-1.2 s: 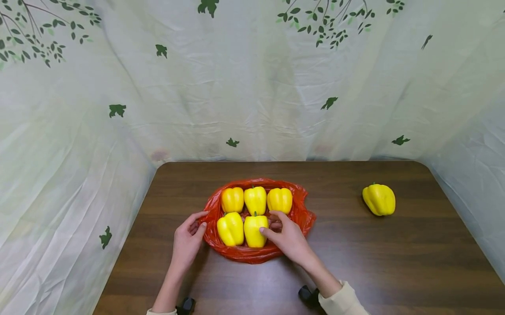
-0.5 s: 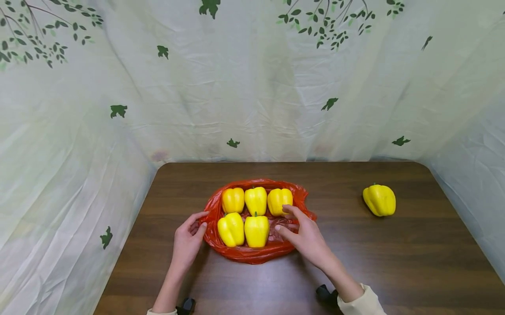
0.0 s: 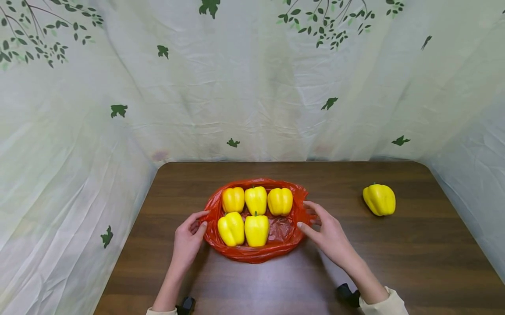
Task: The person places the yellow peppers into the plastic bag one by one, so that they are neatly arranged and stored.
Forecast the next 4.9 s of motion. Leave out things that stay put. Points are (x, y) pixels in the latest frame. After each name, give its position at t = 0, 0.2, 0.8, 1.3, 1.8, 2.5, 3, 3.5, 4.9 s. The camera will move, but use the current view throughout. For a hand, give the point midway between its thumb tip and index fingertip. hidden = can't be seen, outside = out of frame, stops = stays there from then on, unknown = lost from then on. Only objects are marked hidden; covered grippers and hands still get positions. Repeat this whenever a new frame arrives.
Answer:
yellow bell pepper: (380, 199) (380, 199) (380, 199) (380, 199) (379, 199) (379, 199) (379, 199) (378, 203) (349, 212)
right hand: (289, 213) (298, 212) (330, 208) (352, 203) (364, 197) (371, 192) (370, 193) (371, 198) (343, 208)

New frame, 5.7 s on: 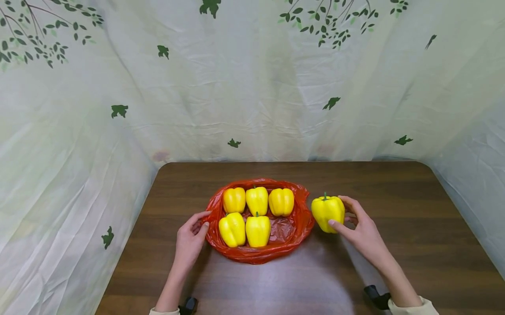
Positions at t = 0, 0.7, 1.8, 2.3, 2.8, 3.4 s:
yellow bell pepper: (328, 214) (308, 216) (288, 221) (287, 226) (285, 229) hidden
right hand: (322, 208) (300, 212) (281, 219) (278, 221) (273, 223) unknown

